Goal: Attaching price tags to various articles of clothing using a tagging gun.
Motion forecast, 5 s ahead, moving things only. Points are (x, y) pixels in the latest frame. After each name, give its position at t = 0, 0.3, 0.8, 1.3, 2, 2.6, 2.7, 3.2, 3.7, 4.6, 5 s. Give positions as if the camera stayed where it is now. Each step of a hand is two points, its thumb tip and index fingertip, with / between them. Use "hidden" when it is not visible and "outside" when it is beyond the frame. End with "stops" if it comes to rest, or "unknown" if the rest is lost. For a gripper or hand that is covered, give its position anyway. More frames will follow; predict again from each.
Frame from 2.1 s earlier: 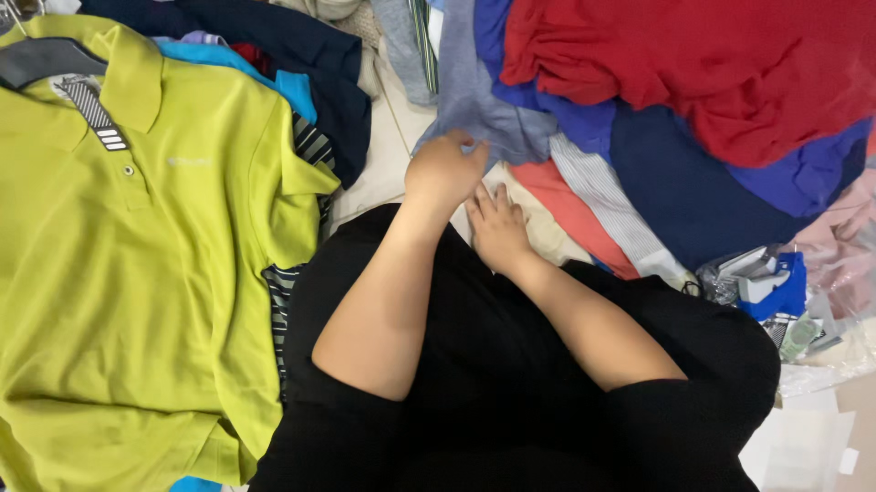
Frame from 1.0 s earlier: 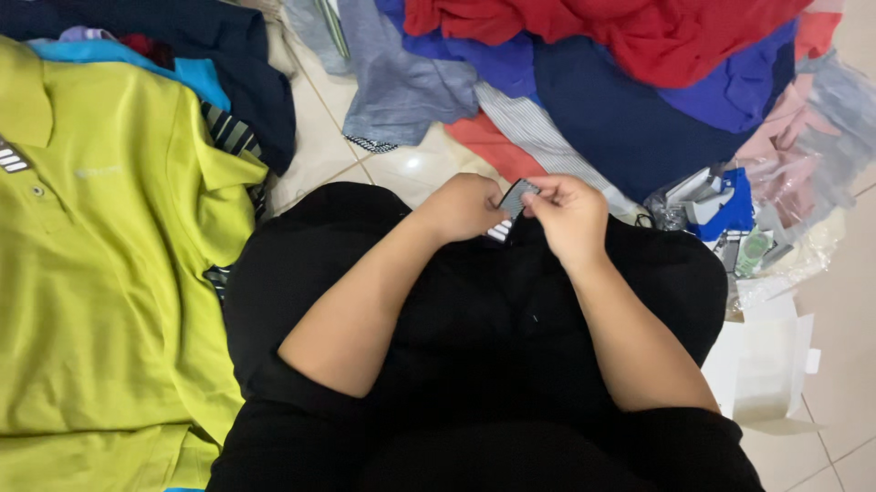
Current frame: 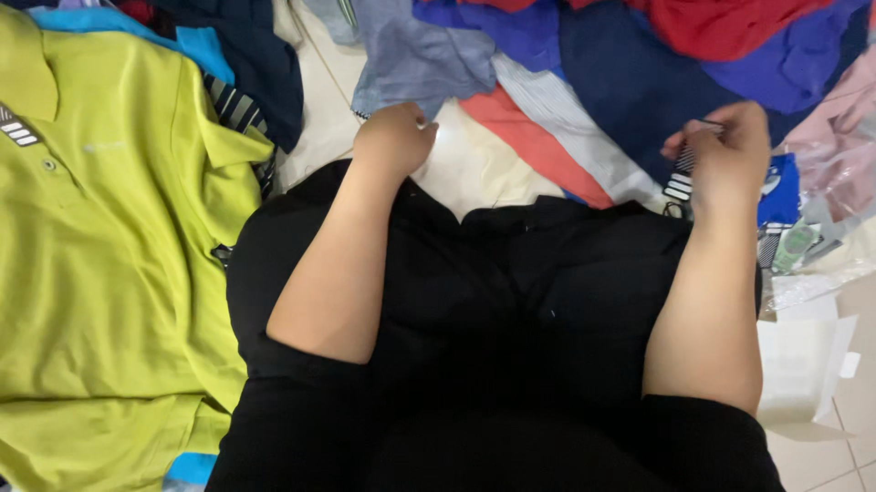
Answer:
red polo shirt on hanger: (712, 25) (712, 25) (712, 25) (712, 25) (601, 121) (650, 117) (674, 105) (666, 113) (653, 113) (638, 122) (644, 108)
black and white striped tag: (684, 169) hidden hidden hidden hidden (619, 184) (640, 180) (577, 192) (547, 194) (539, 217) (544, 205)
left hand: (435, 134)/(422, 129) (444, 137)/(424, 126) (448, 138)/(427, 133) (457, 124)/(448, 119) (486, 132)/(470, 112) (507, 183)/(507, 173) (507, 212)/(514, 182) (502, 175)/(538, 160) (466, 127)/(479, 142) (500, 201)/(499, 195) (508, 195)/(528, 188)
right hand: (694, 134)/(715, 127) (541, 347)/(537, 365) (518, 266)/(500, 289) (550, 27)/outside (487, 316)/(496, 294) (614, 183)/(618, 159) (644, 179)/(663, 149) (563, 179)/(563, 178) (538, 186)/(530, 180) (534, 209)/(519, 202) (550, 202)/(538, 198)

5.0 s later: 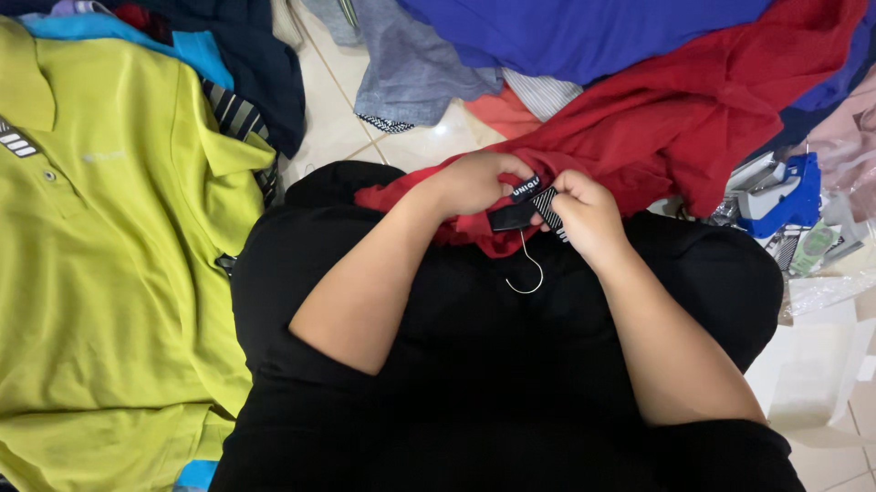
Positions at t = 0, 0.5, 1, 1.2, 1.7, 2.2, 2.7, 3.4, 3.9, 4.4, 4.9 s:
red polo shirt on hanger: (657, 116) (649, 122) (649, 124) (647, 124) (644, 127) (683, 121) (726, 142) (646, 127) (633, 124) (630, 126) (627, 128)
blue tagging gun: (791, 195) (791, 195) (791, 195) (791, 195) (791, 195) (791, 195) (794, 197) (607, 211) (586, 200) (584, 202) (594, 193)
black and white striped tag: (552, 215) (551, 213) (556, 219) (549, 218) (533, 212) (539, 207) (536, 215) (521, 195) (521, 197) (524, 198) (525, 190)
left hand: (515, 206)/(535, 197) (524, 206)/(523, 194) (522, 210)/(514, 197) (502, 227)/(502, 213) (510, 203)/(527, 194) (529, 199)/(521, 186) (520, 213)/(514, 200) (500, 185)/(506, 174) (504, 187)/(513, 177) (505, 189)/(514, 177) (498, 176)/(502, 185)
right hand: (558, 211)/(545, 208) (546, 191)/(534, 191) (563, 187)/(525, 190) (546, 213)/(531, 209) (535, 206)/(538, 189) (681, 158)/(690, 144) (774, 206)/(784, 229) (576, 248)/(599, 209) (538, 241)/(559, 216) (555, 239)/(576, 221) (560, 233)/(572, 195)

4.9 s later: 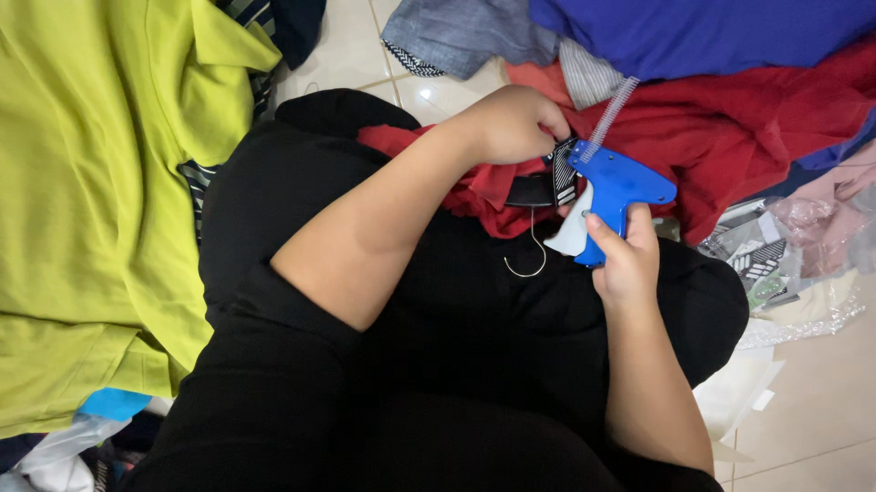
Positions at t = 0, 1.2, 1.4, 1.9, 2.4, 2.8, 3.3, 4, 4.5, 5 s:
red polo shirt on hanger: (698, 134) (701, 131) (701, 132) (708, 133) (669, 152) (675, 152) (700, 146) (726, 144) outside (28, 146)
blue tagging gun: (613, 193) (618, 195) (621, 196) (618, 192) (785, 228) (782, 235) stops
black and white striped tag: (564, 171) (574, 171) (562, 182) (559, 177) (554, 113) hidden hidden hidden hidden hidden
left hand: (541, 149)/(542, 160) (574, 164)/(583, 151) (573, 164)/(583, 153) (576, 152)/(575, 155) (557, 95)/(565, 101) (550, 134)/(566, 110) (534, 249)/(549, 195) (488, 215)/(391, 122) (102, 181)/(125, 154) outside
right hand: (591, 224)/(607, 189) (605, 230)/(595, 199) (611, 228)/(600, 200) (610, 221)/(601, 193) (782, 245)/(798, 219) (830, 256)/(875, 273) (621, 211)/(641, 173) outside unknown

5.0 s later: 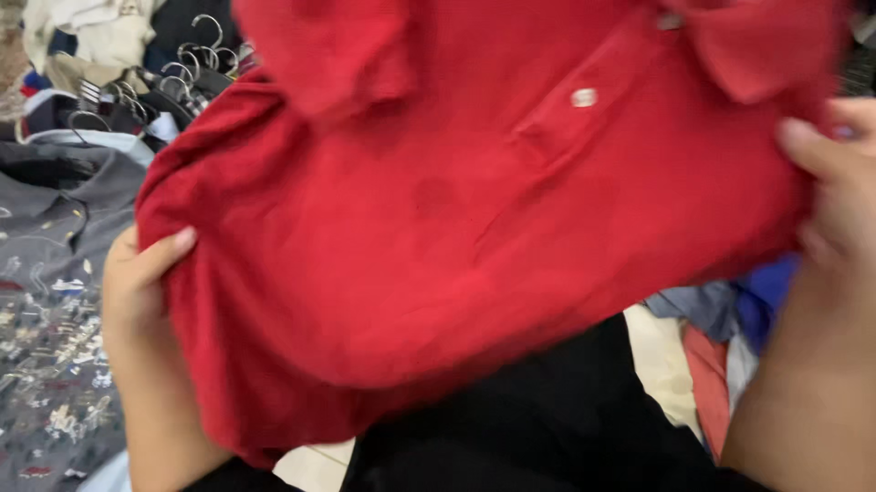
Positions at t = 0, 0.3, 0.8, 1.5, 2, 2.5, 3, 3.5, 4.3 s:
red polo shirt on hanger: (465, 205) (428, 195) (386, 199) stops
royal blue polo shirt on hanger: (769, 294) (769, 294) (769, 294) outside outside outside outside outside (829, 318)
left hand: (196, 255)/(196, 229) (423, 283)/(396, 238) (478, 311)/(470, 295) (806, 244)/(782, 217) (843, 193)/(832, 175) (770, 282)/(777, 261) (753, 345)/(757, 338) (741, 335)/(751, 327) (749, 340)/(740, 345)

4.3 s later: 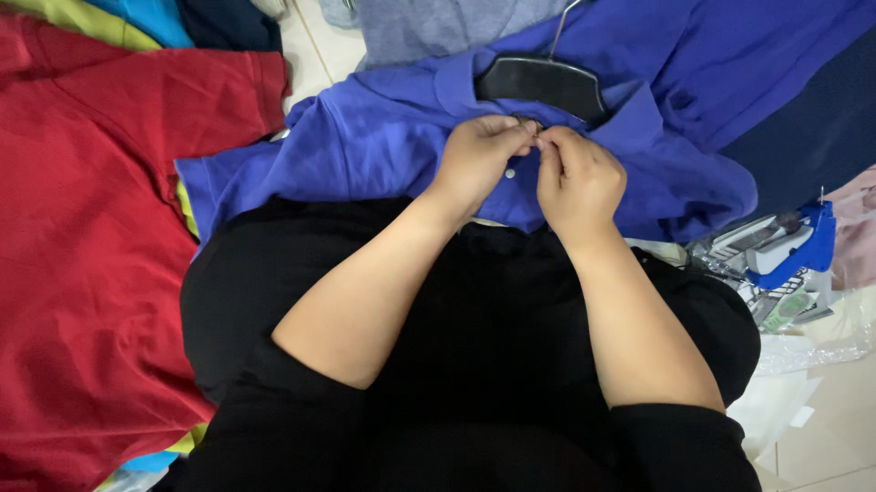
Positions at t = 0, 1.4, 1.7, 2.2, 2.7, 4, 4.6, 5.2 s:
royal blue polo shirt on hanger: (575, 130) (710, 177) (761, 204) (744, 172) (760, 162) (763, 159) (761, 161) (658, 194)
black and white striped tag: hidden hidden hidden hidden hidden (822, 308) (822, 301) (688, 262)
left hand: (539, 133)/(538, 136) (534, 164)/(546, 155) (544, 166)/(545, 149) (538, 170)/(525, 148) (535, 161)/(540, 139) (537, 160)/(543, 140) (535, 163)/(542, 145) (508, 187)/(516, 168)
right hand: (547, 145)/(545, 145) outside outside (809, 342)/(804, 316) (760, 314)/(785, 334) (836, 318)/(839, 297) (802, 306)/(815, 302) (853, 312)/(854, 316)

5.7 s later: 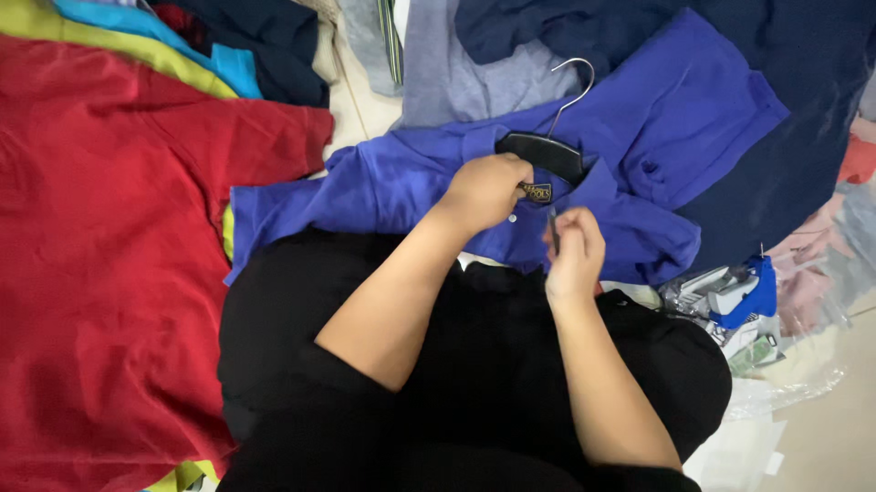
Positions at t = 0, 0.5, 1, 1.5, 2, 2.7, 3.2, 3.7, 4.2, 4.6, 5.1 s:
royal blue polo shirt on hanger: (582, 184) (575, 173) (592, 184) (598, 180) (601, 188) (526, 171) (564, 169) (564, 165) (570, 168) (573, 170) (577, 167)
blue tagging gun: (751, 291) (751, 291) (753, 291) (754, 291) (818, 257) (580, 230) (612, 225) (603, 223) (601, 224) (598, 218) (589, 221)
black and white striped tag: (553, 232) (523, 212) (543, 209) (540, 212) (533, 208) (510, 211) (542, 209) (547, 211) (550, 214) (555, 209) hidden
left hand: (521, 200)/(526, 194) (514, 197)/(533, 174) (525, 195)/(542, 176) (523, 195)/(531, 183) (527, 188)/(536, 183) (490, 197)/(525, 178) (524, 189)/(551, 151) (527, 191)/(547, 162) (532, 195)/(555, 165) (542, 204)/(560, 177) (544, 182)/(550, 174)
right hand: (559, 229)/(557, 240) (529, 219)/(531, 212) (797, 238)/(801, 243) (745, 292)/(759, 315) (740, 258)/(784, 257) (559, 251)/(583, 250) (583, 249)/(614, 250) (573, 244)/(610, 234) (573, 244)/(610, 232) (573, 239)/(601, 240) (565, 239)/(560, 225)

